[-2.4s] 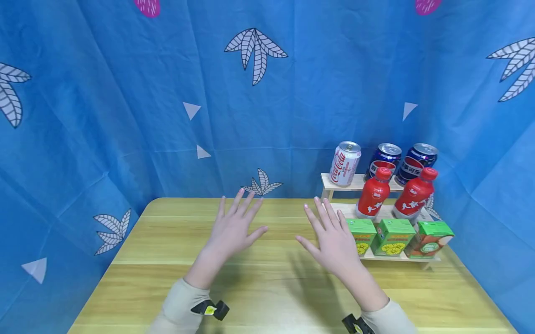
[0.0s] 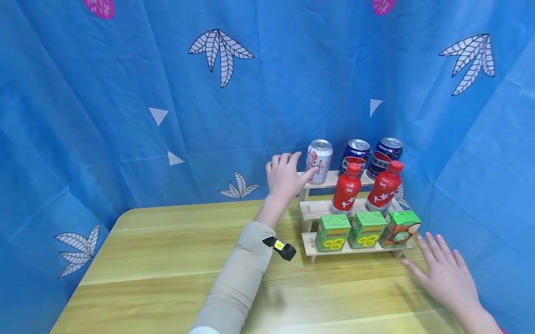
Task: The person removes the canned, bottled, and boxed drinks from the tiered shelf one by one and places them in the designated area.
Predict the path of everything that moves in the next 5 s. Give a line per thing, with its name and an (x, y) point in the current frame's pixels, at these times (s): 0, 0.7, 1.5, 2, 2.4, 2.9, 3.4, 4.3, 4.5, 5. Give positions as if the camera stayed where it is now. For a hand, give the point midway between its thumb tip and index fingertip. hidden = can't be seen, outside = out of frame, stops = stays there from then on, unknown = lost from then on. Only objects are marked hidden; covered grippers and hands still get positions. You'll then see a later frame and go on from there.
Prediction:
silver Coca-Cola can: (318, 161) (318, 162) (319, 162) (316, 163) (308, 164) (299, 166) (283, 171) (243, 185) (234, 188) (212, 196)
left hand: (311, 161) (319, 155) (321, 155) (320, 156) (312, 157) (303, 159) (287, 164) (247, 178) (238, 181) (216, 189)
right hand: (412, 247) (402, 251) stops

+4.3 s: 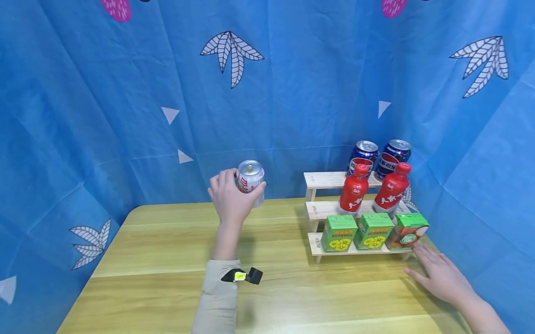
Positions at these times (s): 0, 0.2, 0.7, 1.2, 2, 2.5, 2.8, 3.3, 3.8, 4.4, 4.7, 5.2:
silver Coca-Cola can: (251, 184) (242, 186) (221, 193) (203, 202) (188, 211) (186, 213) stops
left hand: (255, 177) (246, 180) (224, 186) (206, 195) (192, 205) (189, 208) (189, 209) (189, 210) (189, 211) (192, 201) (207, 193) (233, 185)

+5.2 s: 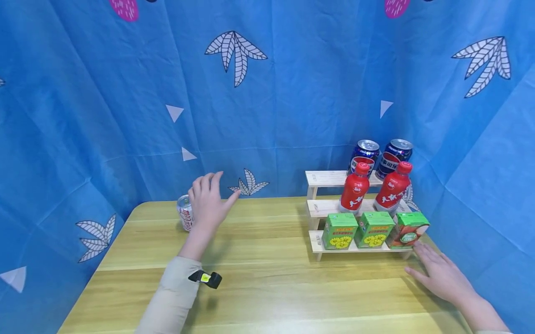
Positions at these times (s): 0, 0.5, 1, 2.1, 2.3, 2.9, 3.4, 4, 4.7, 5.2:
left hand: (235, 182) (263, 183) (286, 177) (327, 158) (333, 156) (347, 153) (356, 150) (365, 153) (364, 152) (357, 151)

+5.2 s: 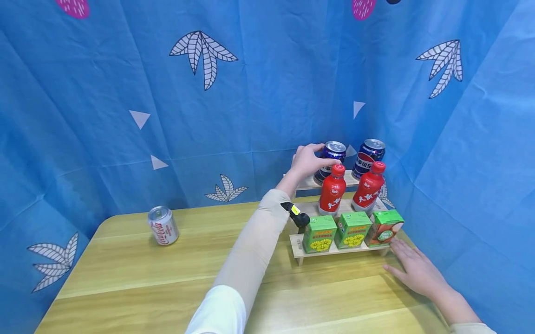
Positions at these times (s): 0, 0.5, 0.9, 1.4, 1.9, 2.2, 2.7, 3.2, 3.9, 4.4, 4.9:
blue Pepsi can: (330, 162) (320, 161) (309, 162) (297, 164) (283, 167) (276, 173) (263, 181) (247, 188) (225, 200) (216, 207) (211, 213)
left hand: (333, 152) (321, 151) (310, 152) (298, 153) (285, 157) (277, 162) (264, 170) (249, 178) (226, 190) (218, 198) (213, 204)

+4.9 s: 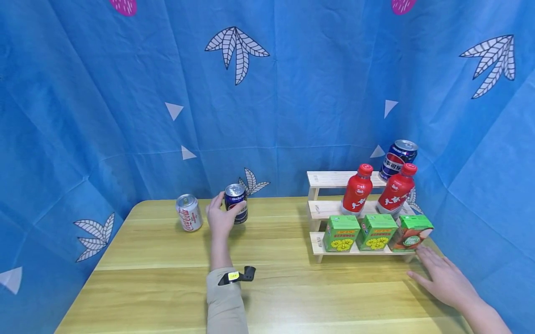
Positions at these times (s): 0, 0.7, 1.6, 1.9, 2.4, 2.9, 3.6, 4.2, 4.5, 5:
left hand: (237, 196) (235, 202) (235, 204) (235, 204) (238, 197) (253, 186) (285, 172) (311, 167) (323, 165) (341, 161)

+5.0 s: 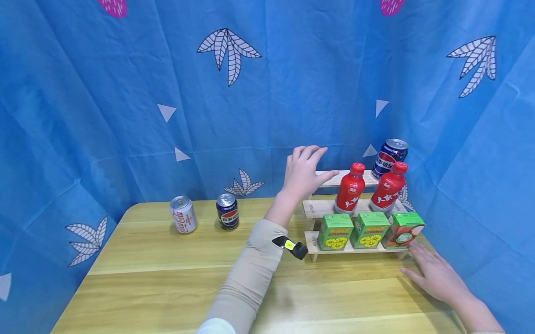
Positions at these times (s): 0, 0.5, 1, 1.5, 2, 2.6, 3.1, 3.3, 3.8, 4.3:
left hand: (334, 161) (356, 157) (377, 153) (392, 148) (397, 150) (401, 151) (398, 153) (399, 154) (398, 154) (396, 150)

